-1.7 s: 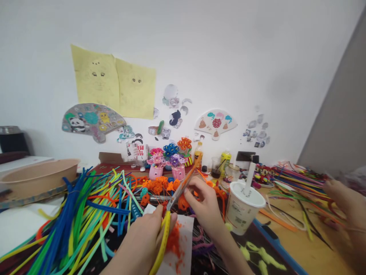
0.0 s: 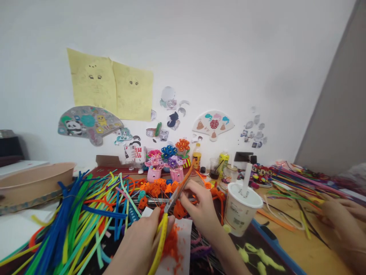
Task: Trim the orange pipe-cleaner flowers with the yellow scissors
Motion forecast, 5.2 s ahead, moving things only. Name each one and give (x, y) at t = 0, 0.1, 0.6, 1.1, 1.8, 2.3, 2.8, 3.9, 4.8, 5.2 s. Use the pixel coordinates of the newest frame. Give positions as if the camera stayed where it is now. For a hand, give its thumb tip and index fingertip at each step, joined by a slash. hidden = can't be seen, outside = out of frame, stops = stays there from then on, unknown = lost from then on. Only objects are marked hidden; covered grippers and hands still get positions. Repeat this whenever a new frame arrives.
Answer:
orange pipe-cleaner flower: (180, 209) (179, 210) (180, 211) (183, 215) (185, 216) (184, 216) (184, 224) (183, 224) (180, 228) (178, 233)
left hand: (167, 217)/(164, 225) (167, 216)/(165, 227) (169, 218)/(167, 226) (168, 218)/(166, 234) (169, 218)/(168, 229) (170, 221)/(169, 233) (170, 219)/(171, 230) (172, 219)/(167, 239) (174, 217)/(169, 242) (170, 218)/(169, 234)
right hand: (182, 194)/(182, 202) (182, 194)/(181, 202) (183, 192)/(181, 198) (184, 189)/(185, 193) (187, 193)/(187, 199) (186, 193)/(186, 198) (187, 191)/(187, 197) (183, 195)/(183, 200) (187, 188)/(188, 195) (185, 193)/(185, 199)

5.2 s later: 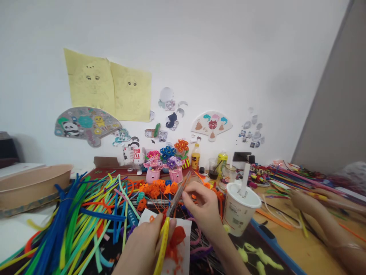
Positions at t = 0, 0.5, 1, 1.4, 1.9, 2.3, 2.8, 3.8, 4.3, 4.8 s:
orange pipe-cleaner flower: (178, 235) (181, 226) (181, 229) (182, 226) (184, 227) (185, 229) (184, 230) (182, 231) (181, 225) (182, 229)
left hand: (170, 219)/(168, 236) (172, 222)/(169, 232) (169, 222)/(169, 233) (170, 222)/(170, 233) (171, 222)/(171, 235) (173, 222)/(171, 240) (174, 221)/(172, 240) (173, 220)/(171, 235) (175, 220)/(170, 243) (182, 221)/(176, 246)

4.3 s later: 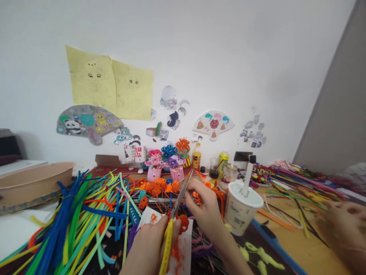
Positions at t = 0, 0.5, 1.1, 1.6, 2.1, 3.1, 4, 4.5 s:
yellow and red scissors: (172, 215) (172, 215) (171, 214) (171, 213) (162, 207) (129, 230) (163, 211) (148, 206)
orange pipe-cleaner flower: (183, 224) (184, 228) (184, 229) (184, 230) (186, 228) (190, 229) (155, 214) (138, 198)
left hand: (177, 219)/(172, 242) (184, 220)/(178, 245) (178, 217)/(176, 241) (176, 215)/(172, 255) (173, 208)/(168, 236) (105, 248)/(117, 226) (180, 222)/(168, 226) (154, 218)/(148, 201)
right hand: (187, 193)/(188, 202) (187, 193)/(187, 201) (185, 194)/(186, 202) (184, 195)/(185, 203) (186, 193)/(187, 200) (193, 184)/(195, 192) (182, 195)/(182, 198) (189, 188)/(190, 195)

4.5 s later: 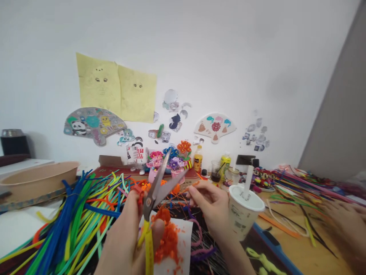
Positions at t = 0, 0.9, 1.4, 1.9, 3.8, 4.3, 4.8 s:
yellow and red scissors: (148, 205) (163, 224) (161, 225) (161, 226) hidden hidden (133, 225)
orange pipe-cleaner flower: (139, 197) (159, 210) (158, 213) (159, 216) (172, 231) (180, 250) (178, 239)
left hand: (154, 217)/(148, 201) (162, 234)/(158, 237) (161, 234)/(160, 242) (159, 237)/(159, 242) unknown
right hand: (189, 188)/(190, 196) (188, 195)/(185, 206) (186, 195)/(183, 206) (188, 197)/(186, 208) (187, 195)/(186, 206) (191, 192)/(193, 200) (194, 186)/(193, 194)

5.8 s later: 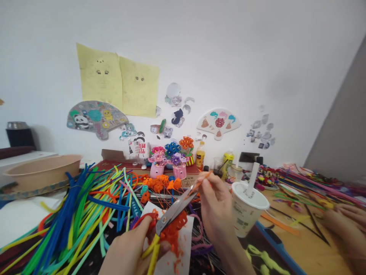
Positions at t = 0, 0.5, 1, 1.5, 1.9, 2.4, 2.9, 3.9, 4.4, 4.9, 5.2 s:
orange pipe-cleaner flower: (177, 221) (177, 220) (178, 219) (176, 222) (171, 219) (173, 222) (175, 221) (172, 217) (172, 216) (164, 220) (167, 219)
left hand: (157, 239)/(155, 233) (155, 240)/(158, 233) (158, 239)/(159, 238) (161, 239)/(160, 245) (158, 237)/(158, 227) (163, 241)/(159, 244) (168, 244)/(166, 244) (163, 232)/(161, 238) (157, 232)/(157, 238) (157, 236)/(155, 230) (157, 236)/(154, 229)
right hand: (204, 180)/(201, 182) (205, 179)/(200, 180) (205, 179)/(200, 180) (203, 180)/(200, 181) (201, 179)/(197, 182) (198, 183)/(193, 183) (197, 183)/(193, 183) (180, 195)/(178, 200) (178, 192)/(179, 196) (177, 196)/(179, 202) (178, 196)/(177, 203)

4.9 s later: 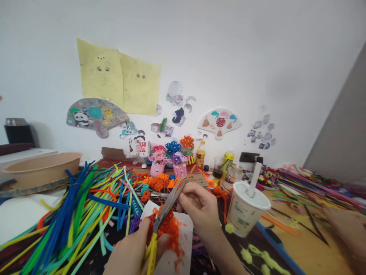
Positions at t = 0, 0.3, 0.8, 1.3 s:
left hand: (158, 235)/(156, 229) (157, 235)/(155, 228) (154, 236)/(155, 239) (159, 234)/(158, 234)
right hand: (179, 195)/(181, 201) (180, 195)/(179, 202) (178, 197)/(177, 205) (178, 201)/(175, 207)

